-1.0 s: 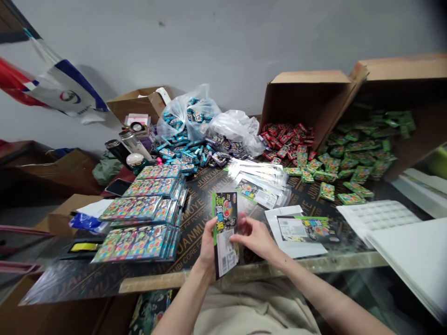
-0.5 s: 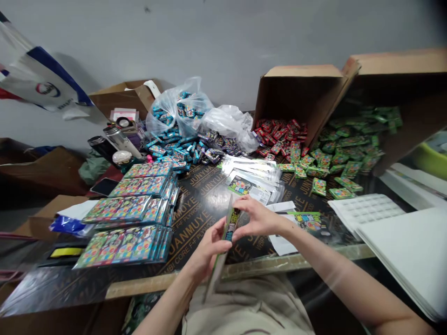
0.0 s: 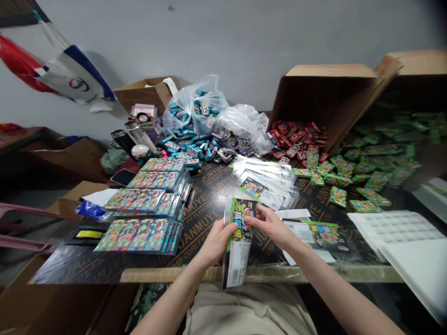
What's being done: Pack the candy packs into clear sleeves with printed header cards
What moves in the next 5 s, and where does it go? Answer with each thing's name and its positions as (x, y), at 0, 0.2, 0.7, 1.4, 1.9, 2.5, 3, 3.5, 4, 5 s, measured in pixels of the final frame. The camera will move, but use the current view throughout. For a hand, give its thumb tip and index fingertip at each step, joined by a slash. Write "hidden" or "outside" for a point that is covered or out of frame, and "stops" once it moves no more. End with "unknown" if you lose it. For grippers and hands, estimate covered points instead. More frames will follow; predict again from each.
clear sleeve with printed card: (239, 242) (244, 237) (250, 217) (250, 236) (251, 240) (250, 240) (213, 224) (208, 220) (216, 234) (216, 234)
blue candy pack: hidden hidden hidden hidden hidden hidden hidden hidden (220, 176) (245, 229)
left hand: (241, 224)/(247, 222) (237, 218)/(239, 227) (244, 226)/(246, 217) (243, 210)/(242, 206) (246, 221)/(246, 218) (241, 222)/(242, 224) (196, 243)/(189, 222) (226, 232)/(222, 205) (218, 212)/(219, 204) (241, 222)/(241, 223)
right hand: (248, 218)/(244, 211) (248, 210)/(244, 207) (254, 222)/(250, 207) (262, 206)/(259, 200) (261, 219)/(257, 215) (267, 230)/(264, 208) (232, 190)/(235, 173) (191, 156)/(194, 148) (224, 177)/(221, 173) (241, 246)/(237, 207)

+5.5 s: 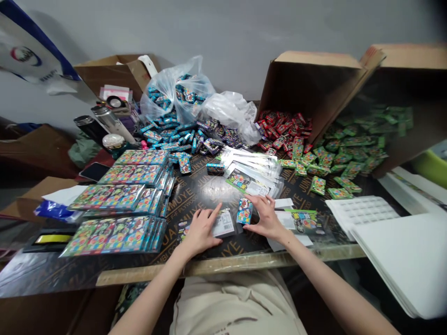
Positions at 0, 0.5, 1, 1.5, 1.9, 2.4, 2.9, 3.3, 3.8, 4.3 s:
blue candy pack: (244, 211) (232, 214) hidden hidden hidden hidden hidden hidden hidden hidden
purple candy pack: hidden hidden hidden (210, 173) (213, 188) (246, 214) hidden hidden hidden hidden
red candy pack: hidden hidden hidden hidden hidden hidden hidden (268, 145) (251, 172) (241, 218)
left hand: (219, 241)/(221, 205) (217, 231)/(211, 195) (217, 248)/(222, 213) (206, 179)/(205, 167) (213, 189)/(212, 191) (226, 243)/(223, 207) (224, 229)/(219, 197) (220, 233)/(222, 208) (239, 208)/(235, 193) (235, 210)/(240, 216)
right hand: (246, 227)/(245, 198) (236, 231)/(240, 197) (207, 153)/(208, 134) (216, 179)/(200, 163) (219, 205)/(218, 171) (250, 230)/(247, 203) (245, 218)/(243, 193) (267, 146)/(279, 141) (251, 175)/(252, 159) (245, 236)/(242, 200)

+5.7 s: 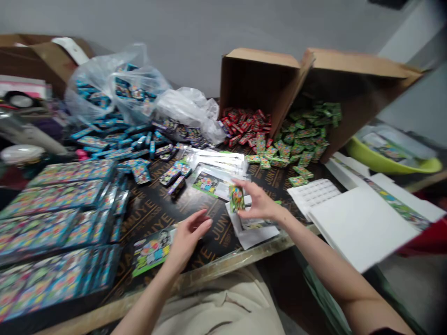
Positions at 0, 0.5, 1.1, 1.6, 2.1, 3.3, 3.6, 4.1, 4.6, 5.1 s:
clear sleeve with printed card: (159, 249) (169, 244) (150, 256) (169, 245) (185, 238) (205, 244) (209, 245) (209, 241) stops
green candy pack: (237, 198) (208, 224) (193, 242) (207, 225) hidden hidden hidden hidden hidden hidden
left hand: (209, 222)/(208, 213) (188, 252)/(178, 217) (192, 232)/(185, 214) (181, 258)/(176, 218) (184, 221)/(176, 206) (198, 214)/(197, 209) (202, 223)/(201, 226) (199, 223)/(209, 216) stops
right hand: (242, 211)/(234, 181) (214, 240)/(206, 208) (203, 269)/(199, 225) (211, 243)/(204, 213) (204, 193)/(206, 183) (212, 209)/(211, 205) (219, 216)/(216, 216) (256, 194)/(254, 195) (254, 196)/(254, 198) (255, 199)/(253, 203)

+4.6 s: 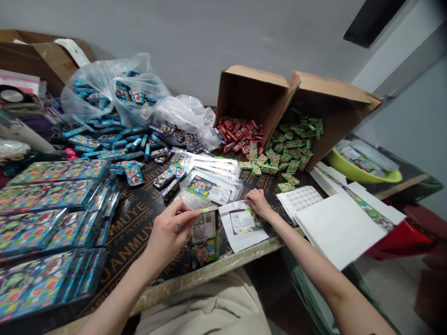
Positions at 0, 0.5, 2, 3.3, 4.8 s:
clear sleeve with printed card: (205, 235) (204, 236) (199, 240) (162, 230) (188, 248)
white sticker backing sheet: (242, 225) (243, 225) (241, 226) (242, 226) (236, 233)
left hand: (195, 220)/(203, 214) (194, 219)/(202, 214) (192, 219)/(197, 216) (174, 260)/(197, 227) (186, 225)/(188, 222)
right hand: (246, 200)/(246, 202) (247, 202)/(245, 207) (232, 187)/(233, 181) (233, 205)/(233, 206) (190, 210)/(195, 209)

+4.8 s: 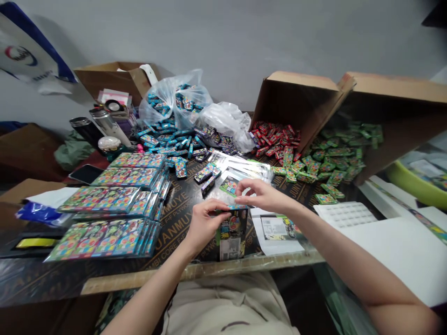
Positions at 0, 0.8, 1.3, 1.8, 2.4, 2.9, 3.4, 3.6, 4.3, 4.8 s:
clear sleeve with printed card: (232, 233) (202, 229) hidden hidden hidden (94, 243) stops
white sticker backing sheet: (276, 231) (276, 231) (297, 175) outside hidden hidden hidden hidden hidden hidden
white sticker sheet: (344, 216) (344, 216) (344, 216) (344, 216) (341, 213) (344, 211) (237, 201) (240, 202) (246, 227) (247, 244)
clear sleeve with printed card: (281, 228) (281, 228) (281, 228) (281, 228) (281, 228) (287, 227) (296, 225) stops
left hand: (229, 213)/(231, 211) (217, 232)/(216, 221) unknown
right hand: (236, 200)/(238, 201) (261, 194)/(259, 188) (312, 191)/(308, 190) outside (326, 213)/(349, 204) (330, 213)/(331, 217) (256, 220)/(263, 197) (257, 220)/(255, 203) (264, 211)/(263, 219) (248, 211)/(249, 212)

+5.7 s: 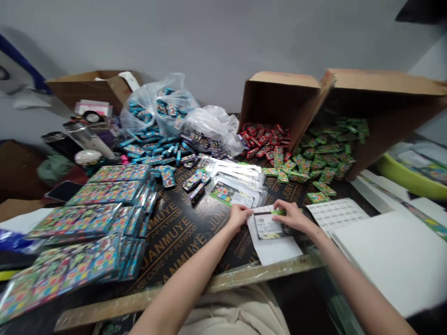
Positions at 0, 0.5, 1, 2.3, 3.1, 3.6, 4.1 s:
purple candy pack: (198, 194) (193, 194) hidden (194, 182) stops
clear sleeve with printed card: (231, 195) (231, 195) (234, 180) (187, 231) (195, 257) (201, 254) (210, 224)
left hand: (256, 211)/(253, 215) (193, 197)/(189, 191) unknown
right hand: (272, 217)/(275, 212) (250, 209)/(252, 195) (237, 191)/(244, 169) (218, 189)/(226, 173) (209, 230)/(205, 201) (211, 223)/(207, 216) (216, 232)/(213, 218)

